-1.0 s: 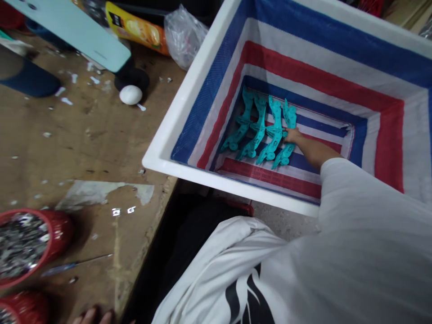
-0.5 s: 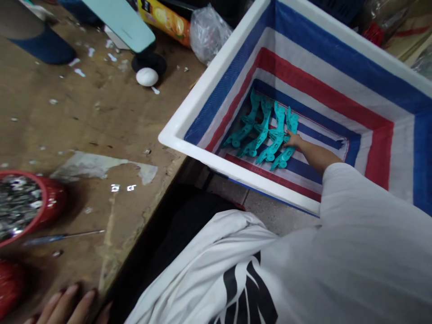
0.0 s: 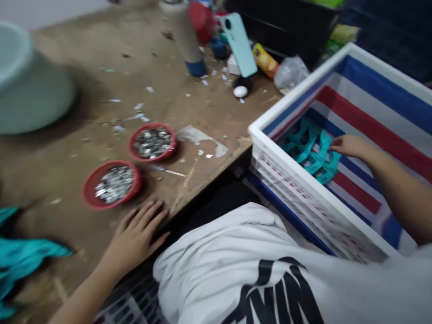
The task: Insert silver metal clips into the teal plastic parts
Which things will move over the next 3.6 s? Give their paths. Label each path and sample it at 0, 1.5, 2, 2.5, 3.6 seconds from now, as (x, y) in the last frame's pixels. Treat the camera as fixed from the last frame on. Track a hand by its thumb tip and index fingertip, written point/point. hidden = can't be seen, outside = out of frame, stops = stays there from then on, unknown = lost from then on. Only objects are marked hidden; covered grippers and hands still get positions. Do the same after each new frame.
teal plastic part: hidden outside outside outside (181, 187)
left hand: (161, 229)/(170, 207) outside unknown

